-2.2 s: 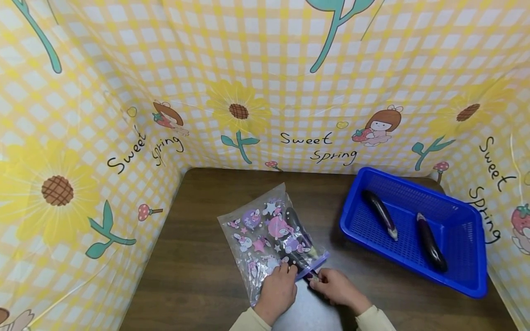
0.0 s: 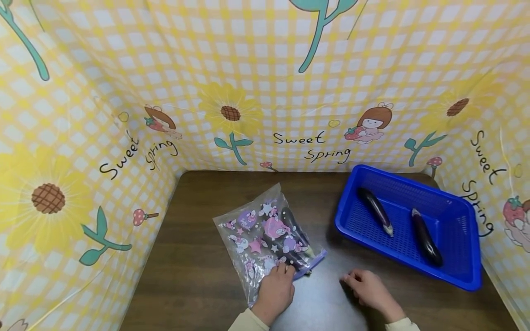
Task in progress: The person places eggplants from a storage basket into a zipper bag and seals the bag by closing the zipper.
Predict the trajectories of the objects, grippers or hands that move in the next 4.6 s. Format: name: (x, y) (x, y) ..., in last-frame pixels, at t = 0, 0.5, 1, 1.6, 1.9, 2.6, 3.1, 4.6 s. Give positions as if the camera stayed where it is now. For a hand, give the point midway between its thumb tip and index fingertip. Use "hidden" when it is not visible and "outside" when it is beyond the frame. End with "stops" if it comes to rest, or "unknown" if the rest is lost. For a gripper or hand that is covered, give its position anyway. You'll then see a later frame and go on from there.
dark purple eggplant: (376, 209) (376, 209) (374, 207) (375, 211) (374, 211) (354, 233) (341, 249) (312, 282)
right hand: (335, 279) (336, 254) (357, 215) (362, 223) (364, 219) (349, 234) (335, 251) (308, 287)

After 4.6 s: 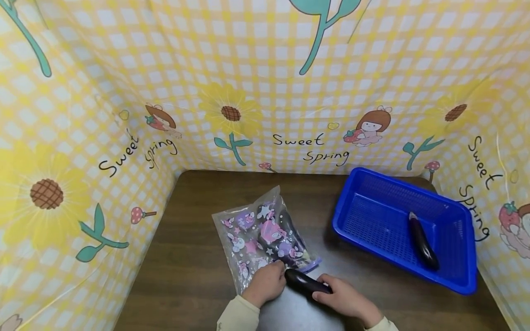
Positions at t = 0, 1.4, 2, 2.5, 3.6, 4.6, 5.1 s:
dark purple eggplant: (308, 283) (305, 289) (297, 281) (301, 284) (290, 271) (288, 265) (288, 264)
right hand: (304, 288) (304, 293) (290, 280) (310, 302) (300, 292) (298, 288) (311, 283)

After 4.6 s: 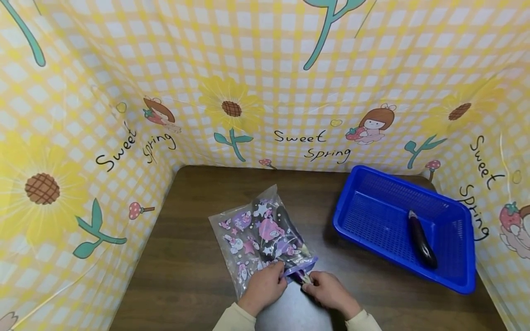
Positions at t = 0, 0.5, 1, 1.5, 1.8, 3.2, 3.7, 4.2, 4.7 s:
dark purple eggplant: (288, 263) (288, 262) (287, 261) (278, 254) (272, 248) stops
dark purple eggplant: (421, 240) (421, 240) (421, 240) (421, 240) (421, 240) (421, 238) (425, 236) (424, 226) (427, 226)
right hand: (298, 286) (310, 282) (300, 287) (290, 283) (286, 279) (395, 249) (401, 237) (407, 223) (409, 220)

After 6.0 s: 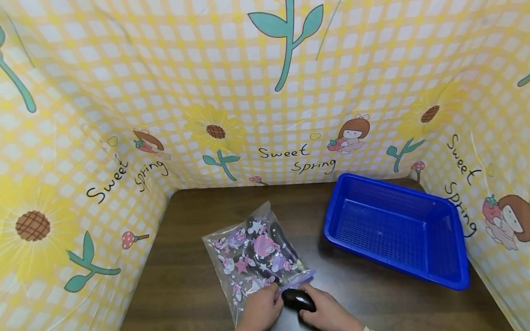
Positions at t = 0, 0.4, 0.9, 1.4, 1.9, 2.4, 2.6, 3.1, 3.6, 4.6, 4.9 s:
dark purple eggplant: (303, 302) (302, 302) (294, 303) (293, 300) (290, 297) (273, 285) (272, 284) (271, 284) (266, 279) (262, 276) (262, 276)
right hand: (288, 298) (287, 299) (277, 297) (289, 300) (302, 307) (284, 301) (285, 301) (287, 300) (285, 296) (348, 252) (348, 252)

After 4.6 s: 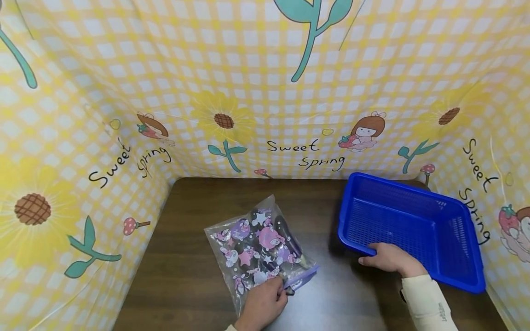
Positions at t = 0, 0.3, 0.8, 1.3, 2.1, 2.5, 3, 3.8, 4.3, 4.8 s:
right hand: (353, 252) (353, 253) (352, 253) (348, 246) (293, 286) stops

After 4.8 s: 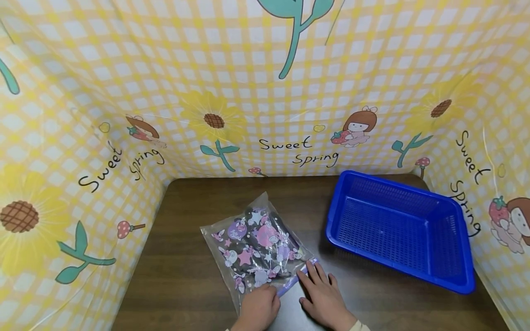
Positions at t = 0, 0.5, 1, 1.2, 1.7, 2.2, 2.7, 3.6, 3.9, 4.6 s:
left hand: (267, 296) (257, 305) (249, 308) (249, 306) (253, 302) (255, 298) (254, 290) (255, 272) (253, 273) unknown

